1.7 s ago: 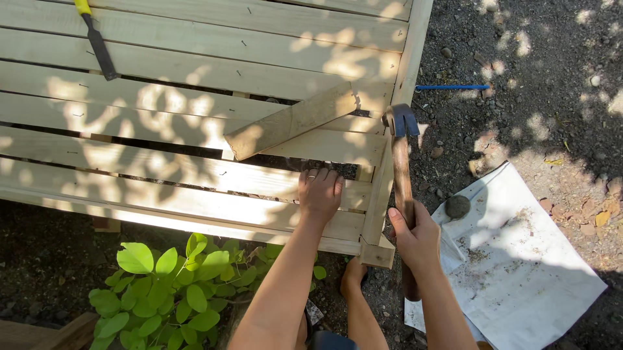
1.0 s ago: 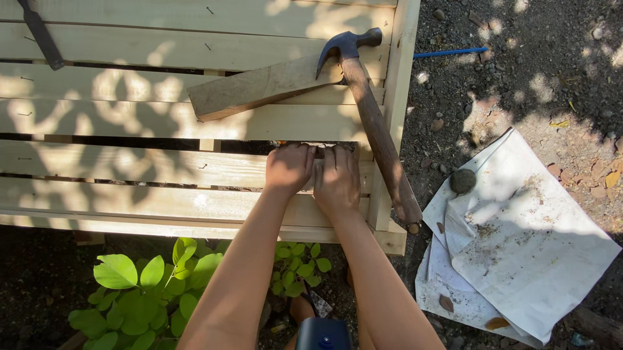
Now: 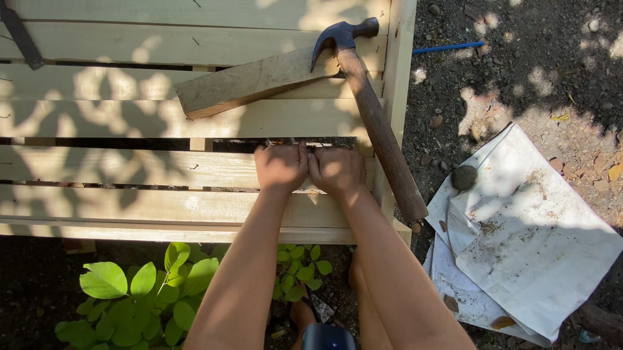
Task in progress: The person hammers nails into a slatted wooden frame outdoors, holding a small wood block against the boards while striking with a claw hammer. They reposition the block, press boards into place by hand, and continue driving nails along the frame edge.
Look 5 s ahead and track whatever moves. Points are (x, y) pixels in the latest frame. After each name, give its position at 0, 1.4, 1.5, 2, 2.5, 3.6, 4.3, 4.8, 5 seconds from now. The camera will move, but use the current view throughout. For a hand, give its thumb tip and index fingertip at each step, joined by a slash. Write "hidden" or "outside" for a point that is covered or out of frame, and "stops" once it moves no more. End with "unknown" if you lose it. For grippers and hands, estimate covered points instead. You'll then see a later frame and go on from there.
claw hammer with wooden handle: (373, 119) (373, 119) (373, 119) (373, 119) (373, 119) (368, 106) (364, 243) (369, 242) (376, 267)
left hand: (304, 138)/(296, 161) (307, 133)/(298, 156) (307, 138)/(297, 161) (307, 143)/(301, 166) (310, 148)/(305, 152) (311, 151)/(304, 145) (321, 160)/(307, 169) (322, 157)/(309, 162) (321, 158)/(307, 168)
right hand: (307, 153)/(317, 161) (311, 141)/(314, 156) (312, 142)/(314, 156) (314, 147)/(316, 162) (310, 137)/(317, 151) (359, 122)/(373, 103) (355, 254)/(347, 255) (358, 247)/(348, 253) (367, 259)/(351, 267)

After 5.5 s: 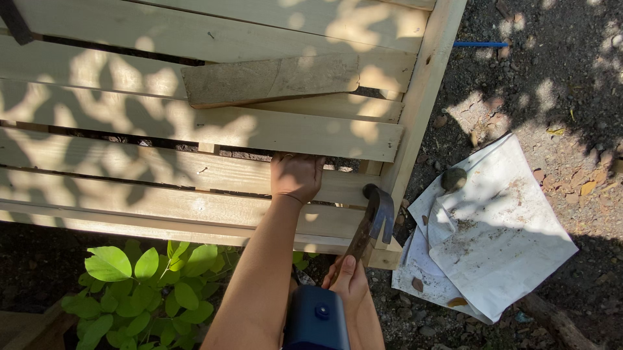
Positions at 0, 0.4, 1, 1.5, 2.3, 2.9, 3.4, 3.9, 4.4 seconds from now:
claw hammer with wooden handle: (358, 248) (362, 241) (419, 235) (426, 186) (407, 116) (413, 13) outside stops
small wood block: (272, 80) (272, 80) (272, 80) (272, 80) (275, 41) outside stops
long pale wooden slat: (195, 171) (194, 167) (179, 171) stops
long pale wooden slat: (202, 126) (202, 126) (202, 126) (202, 126) (202, 126) (202, 126) (88, 98) (55, 96) (176, 125)
left hand: (322, 156)/(316, 153) (322, 155)/(318, 148) (307, 196)/(298, 161) (308, 178)/(294, 150) (302, 72)/(298, 1) (324, 112)/(319, 105) (326, 101)/(314, 120) (326, 99)/(311, 120) (323, 115)/(312, 128)
right hand: (351, 248)/(334, 263) (361, 258)/(346, 266) (402, 248)/(405, 242) (411, 201)/(415, 196) (387, 108)/(391, 108) (366, 28)/outside (312, 144)/(332, 110) (310, 156)/(335, 120) (305, 163)/(334, 124)

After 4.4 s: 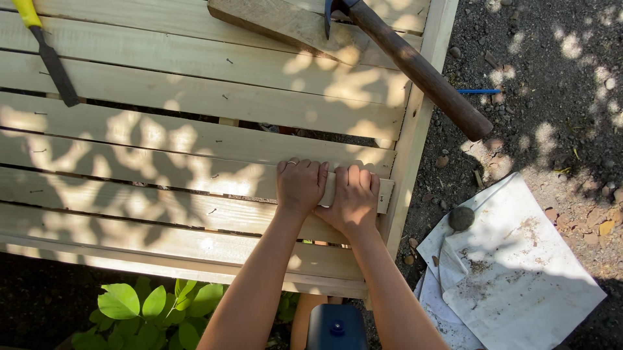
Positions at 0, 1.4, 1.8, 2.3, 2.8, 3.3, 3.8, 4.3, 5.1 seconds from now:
long pale wooden slat: (195, 173) (199, 175) (199, 178) (211, 181) (221, 180) (221, 184) (221, 186) (212, 181) (162, 167)
left hand: (327, 161)/(317, 172) (323, 163)/(315, 173) (322, 168)/(314, 173) (320, 164)/(310, 174) (320, 165)/(310, 177) (323, 169)/(311, 180) (320, 172)/(312, 181) (321, 170)/(311, 180) (301, 108)/(294, 95)
right hand: (311, 205)/(337, 169) (311, 208)/(335, 177) (308, 202)/(335, 177) (324, 202)/(330, 174) (328, 170)/(333, 178) (328, 175)/(333, 187) (329, 179)/(332, 190) (330, 177)/(335, 188) (279, 44)/(272, 2)

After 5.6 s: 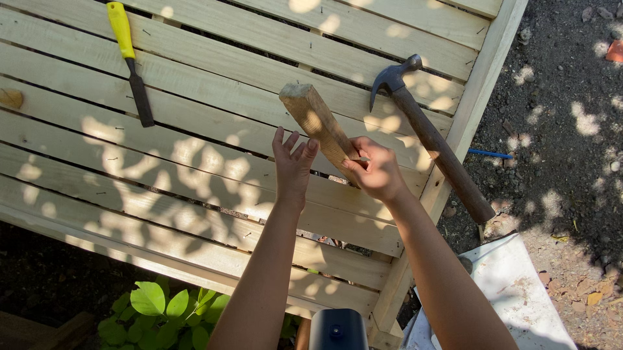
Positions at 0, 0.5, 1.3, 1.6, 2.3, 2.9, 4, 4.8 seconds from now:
claw hammer with wooden handle: (434, 143) (434, 143) (436, 148) (422, 215) (423, 330) (372, 308) (409, 324) (413, 324)
small wood block: (323, 131) (340, 166) (346, 196) (345, 198) (356, 213) (350, 214) (364, 232) (348, 224)
left hand: (317, 139)/(286, 123) (368, 159)/(342, 135) (366, 199)/(345, 180) (364, 205)/(342, 185) (370, 209)/(349, 189) (362, 214)/(341, 188) (369, 224)/(340, 209) (361, 222)/(336, 208)
right hand: (340, 154)/(339, 138) (346, 180)/(346, 163) (416, 152)/(440, 127) (403, 237)/(411, 214) (410, 339)/(418, 315) (361, 316)/(372, 319) (393, 322)/(400, 315) (399, 328)/(408, 320)

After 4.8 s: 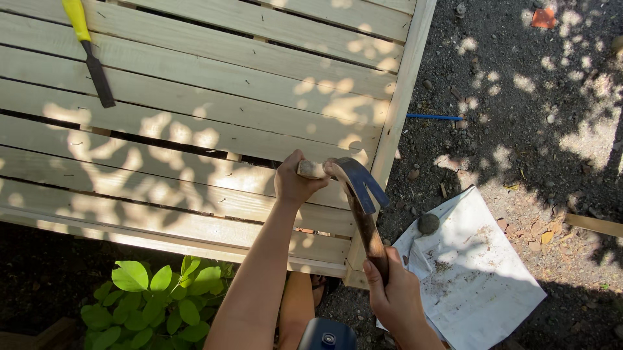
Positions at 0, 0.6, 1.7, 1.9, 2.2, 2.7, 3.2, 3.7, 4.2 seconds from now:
claw hammer with wooden handle: (375, 248) (392, 235) (338, 228) (338, 230) (338, 231) (332, 244) (328, 252) (330, 249) (327, 254)
small wood block: (311, 171) (313, 168) (314, 163) (316, 162) (316, 164) (312, 170) (310, 143) (311, 183) (308, 180)
left hand: (328, 180)/(304, 169) (328, 176)/(302, 166) (329, 172)/(305, 156) (329, 173)/(307, 158) (330, 173)/(307, 160) (327, 178)/(307, 168) (326, 158)/(311, 138) (324, 185)/(306, 172) (326, 182)/(307, 170)
right hand: (367, 260)/(375, 253) (378, 241)/(383, 236) (328, 226)/(333, 225) (326, 224)/(334, 225) (325, 224)/(331, 225) (324, 245)/(331, 243) (318, 252)/(325, 252) (320, 247)/(327, 245) (318, 252)/(326, 254)

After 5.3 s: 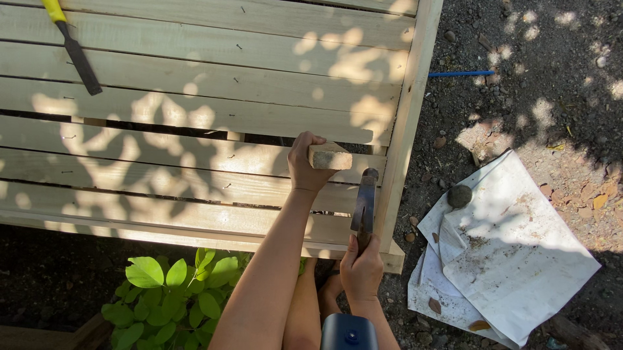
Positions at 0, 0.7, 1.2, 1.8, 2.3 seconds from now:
right hand: (354, 233)/(365, 231) (350, 234)/(357, 235) (352, 229)/(354, 237) (352, 229)/(350, 239) (360, 231)/(355, 243)

